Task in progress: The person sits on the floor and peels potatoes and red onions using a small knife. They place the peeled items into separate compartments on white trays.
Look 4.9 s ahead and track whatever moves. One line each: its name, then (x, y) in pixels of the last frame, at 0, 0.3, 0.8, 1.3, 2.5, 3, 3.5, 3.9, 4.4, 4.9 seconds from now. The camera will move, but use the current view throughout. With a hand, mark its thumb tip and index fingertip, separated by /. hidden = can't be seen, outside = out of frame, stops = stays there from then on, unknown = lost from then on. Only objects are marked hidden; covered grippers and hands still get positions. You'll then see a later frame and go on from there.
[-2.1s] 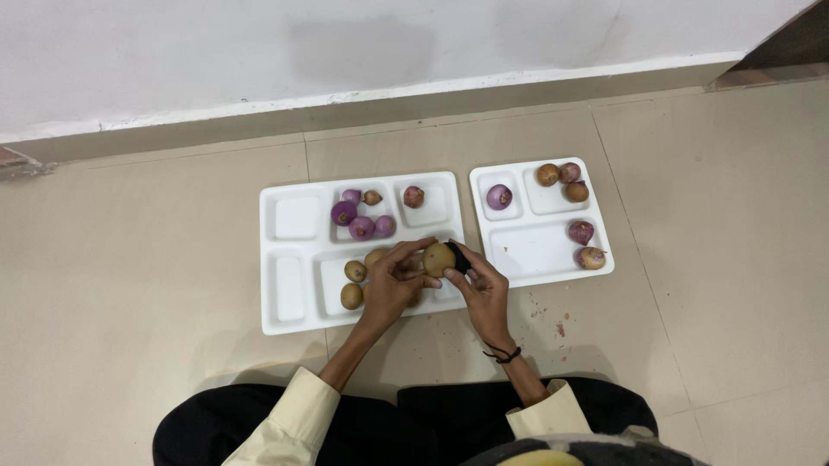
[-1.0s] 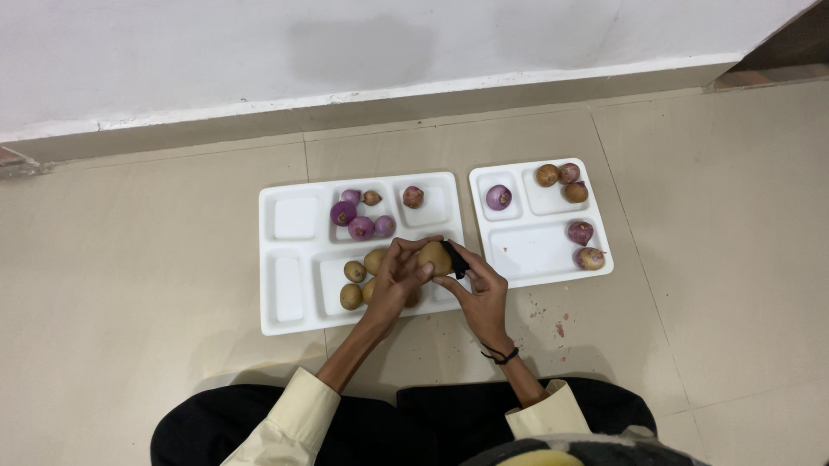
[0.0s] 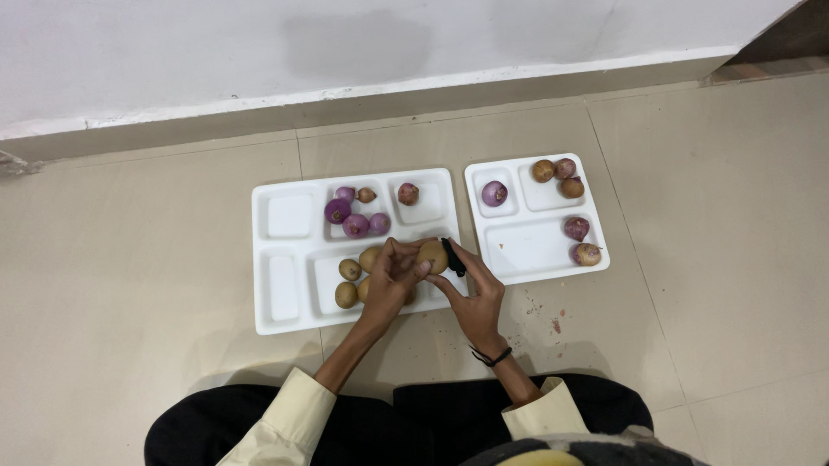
brown potato: (431, 256) (428, 253) (326, 260) (328, 273) (332, 274) (334, 273) (325, 277) stops
small black cloth: (453, 258) (453, 265) (450, 261) (442, 267) (439, 269) (439, 271) (440, 271) (446, 264) (579, 217) (607, 231)
left hand: (427, 263)/(416, 256) (435, 271)/(419, 241) (320, 276)/(338, 248) (324, 285)/(332, 256) (317, 282)/(339, 258) (321, 286)/(339, 262) (336, 268)/(346, 249) (352, 243)/(352, 236) (451, 307)/(454, 295) (455, 319)/(463, 311)
right hand: (431, 276)/(451, 239) (443, 274)/(452, 249) (444, 267)/(449, 248) (438, 274)/(442, 256) (434, 276)/(437, 257) (434, 277)/(436, 259) (435, 276)/(437, 258) (440, 270)/(445, 251) (591, 223)/(589, 204) (612, 226)/(610, 225)

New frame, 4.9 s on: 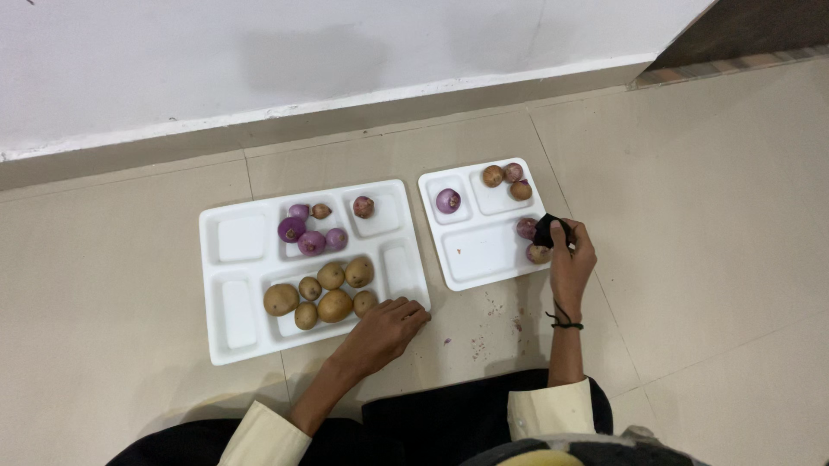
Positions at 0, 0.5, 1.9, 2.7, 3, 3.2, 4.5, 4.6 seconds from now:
small black cloth: (552, 230) (447, 232) (435, 266) (410, 272) (406, 274) (406, 275) (404, 281) (406, 283)
purple onion: (447, 201) (447, 201) (396, 268) (394, 273) (387, 272) (393, 278) stops
left hand: (415, 328)/(423, 320) (415, 328)/(421, 319) (378, 268)/(393, 265) (386, 279)/(391, 255) (374, 266)/(395, 256) (383, 270)/(400, 260) (384, 294)/(390, 263) (380, 296)/(391, 264)
right hand: (555, 225)/(554, 224) (442, 235)/(445, 225) (426, 268)/(430, 255) (409, 290)/(410, 267) (408, 290)/(408, 270) (405, 292)/(404, 273) (407, 286)/(404, 272) (407, 286)/(405, 272)

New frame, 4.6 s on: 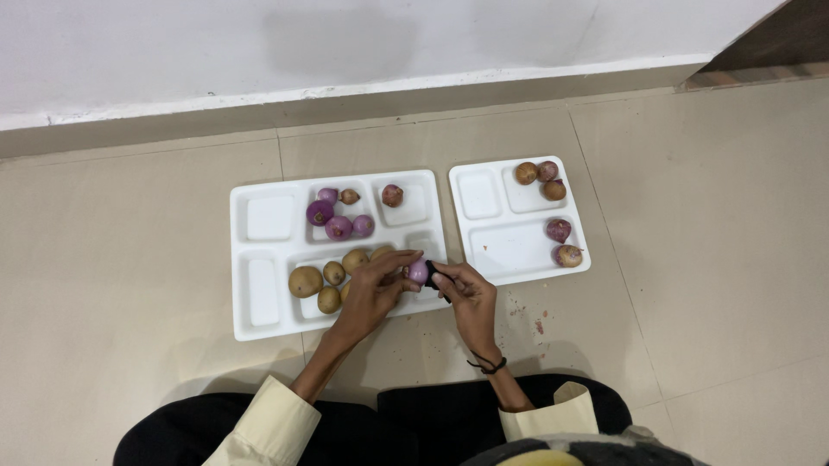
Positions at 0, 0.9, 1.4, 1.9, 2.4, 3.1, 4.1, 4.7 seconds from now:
small black cloth: (433, 274) (449, 261) (447, 271) (433, 281) (445, 278) (430, 290) (438, 290) (437, 297)
left hand: (407, 285)/(421, 254) (400, 261)/(414, 231) (403, 266)/(422, 244) (400, 259)/(420, 241) (404, 262)/(423, 246) (408, 264)/(419, 245) (415, 273)/(420, 248) (417, 271)/(417, 252)
right hand: (434, 277)/(432, 263) (445, 265)/(449, 245) (437, 272)/(440, 254) (431, 280)/(435, 267) (435, 276)/(438, 261) (429, 284)/(433, 280) stops

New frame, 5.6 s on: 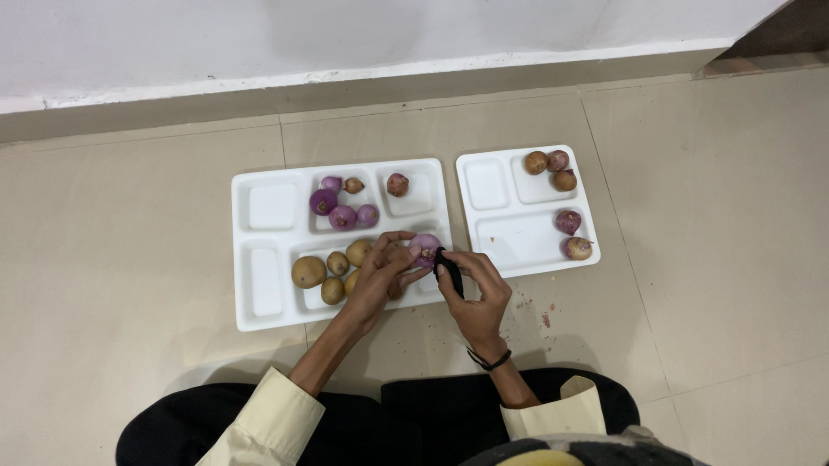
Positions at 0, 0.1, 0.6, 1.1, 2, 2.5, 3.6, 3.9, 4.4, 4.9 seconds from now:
small black cloth: (448, 271) (449, 271) (459, 262) (458, 263) (459, 265) (456, 266) (457, 265) (456, 265) (462, 270) (469, 261)
left hand: (414, 249)/(417, 240) (413, 250)/(422, 233) (420, 256)/(432, 243) (421, 258)/(432, 243) (423, 262)/(432, 245) (420, 256)/(429, 240) (427, 266)/(423, 242) (425, 266)/(421, 243) (431, 271)/(423, 246) (419, 257)/(422, 241)
right hand: (441, 266)/(446, 250) (442, 266)/(447, 250) (452, 260)/(452, 248) (438, 267)/(446, 249) (439, 271)/(447, 250) (433, 272)/(445, 252) (444, 264)/(449, 250) (443, 264)/(446, 252) (445, 264)/(451, 257) (460, 255)/(461, 251)

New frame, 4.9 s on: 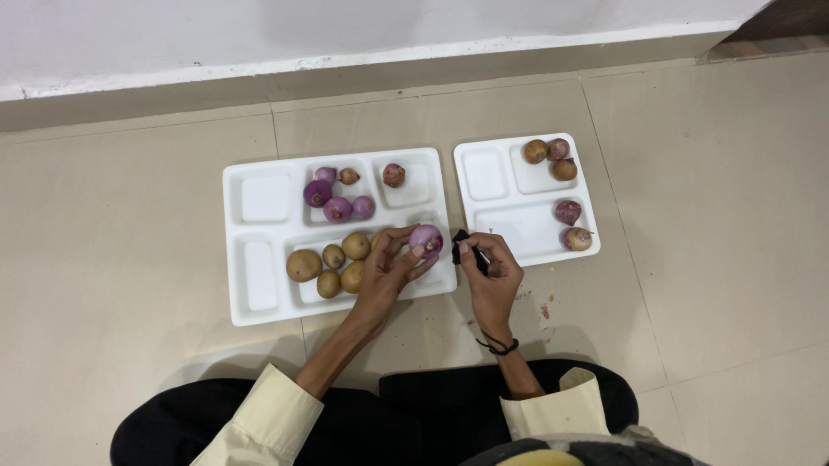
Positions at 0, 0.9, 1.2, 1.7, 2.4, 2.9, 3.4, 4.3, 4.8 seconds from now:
small black cloth: (469, 252) (485, 246) (457, 253) (456, 254) (455, 253) (444, 242) (464, 235) (478, 246) (466, 253)
right hand: (460, 246)/(461, 241) (464, 247)/(465, 231) (434, 256)/(442, 234) (438, 250)/(443, 239) (433, 253)/(437, 235) (434, 248)/(435, 236) (453, 237)/(455, 234) (457, 248)/(457, 233) (441, 253)/(446, 237)

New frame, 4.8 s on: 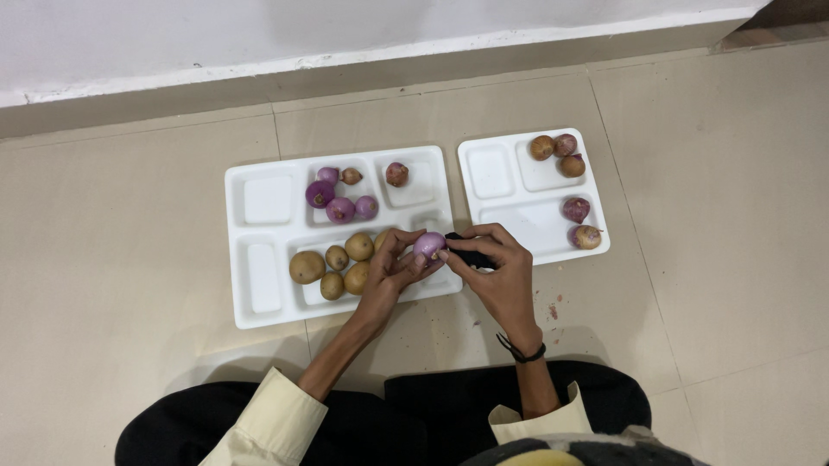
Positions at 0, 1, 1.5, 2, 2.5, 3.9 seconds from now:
small black cloth: (470, 254) (461, 258) (464, 256) (464, 252) (463, 253) (452, 250)
left hand: (423, 254)/(423, 242) (422, 254)/(421, 242) (419, 252)/(419, 239) (426, 261)/(413, 238) (434, 272)/(431, 231) (418, 262)/(419, 253)
right hand: (444, 254)/(450, 237) (440, 251)/(448, 245) (443, 250)/(446, 242) (441, 245)/(445, 237) (442, 246)/(446, 240) (437, 246)/(432, 240)

